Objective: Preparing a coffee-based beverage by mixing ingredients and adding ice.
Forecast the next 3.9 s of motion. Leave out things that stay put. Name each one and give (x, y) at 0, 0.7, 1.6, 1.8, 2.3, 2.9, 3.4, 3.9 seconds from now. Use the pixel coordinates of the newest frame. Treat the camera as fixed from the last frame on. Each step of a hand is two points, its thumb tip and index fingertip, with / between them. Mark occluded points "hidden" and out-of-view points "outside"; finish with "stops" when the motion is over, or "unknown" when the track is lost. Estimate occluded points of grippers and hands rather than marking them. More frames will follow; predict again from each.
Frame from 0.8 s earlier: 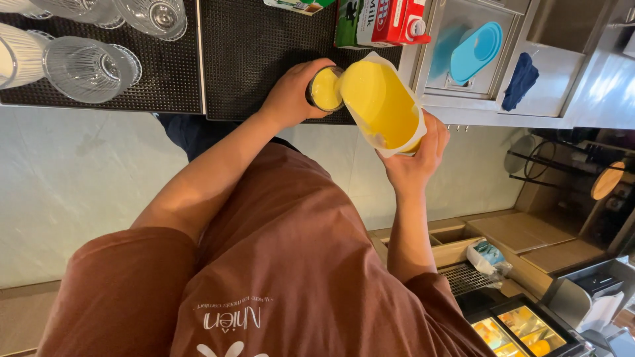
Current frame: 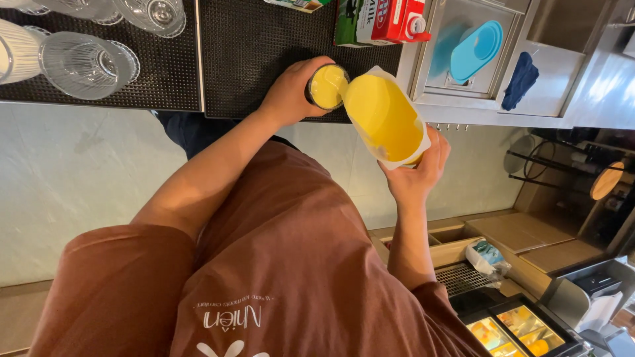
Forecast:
small glass of yellow cream: (326, 86) (324, 87) (309, 71) (310, 74) stops
translucent plastic container of yellow cream: (386, 117) (376, 107) (382, 111) (385, 110) (377, 111) (375, 117) (382, 120) (404, 118)
left hand: (329, 109)/(331, 61) (330, 108)/(330, 59) (320, 91)/(305, 44) (317, 99)/(294, 36) (295, 103)/(293, 79) (321, 104)/(329, 75) (332, 124)/(345, 86) (354, 120)/(358, 97)
right hand: (378, 146)/(415, 125) (367, 135)/(407, 115) (380, 143)/(402, 120) (381, 142)/(403, 120) (375, 143)/(399, 120) (371, 150)/(395, 125) (374, 151)/(402, 126) (389, 149)/(423, 127)

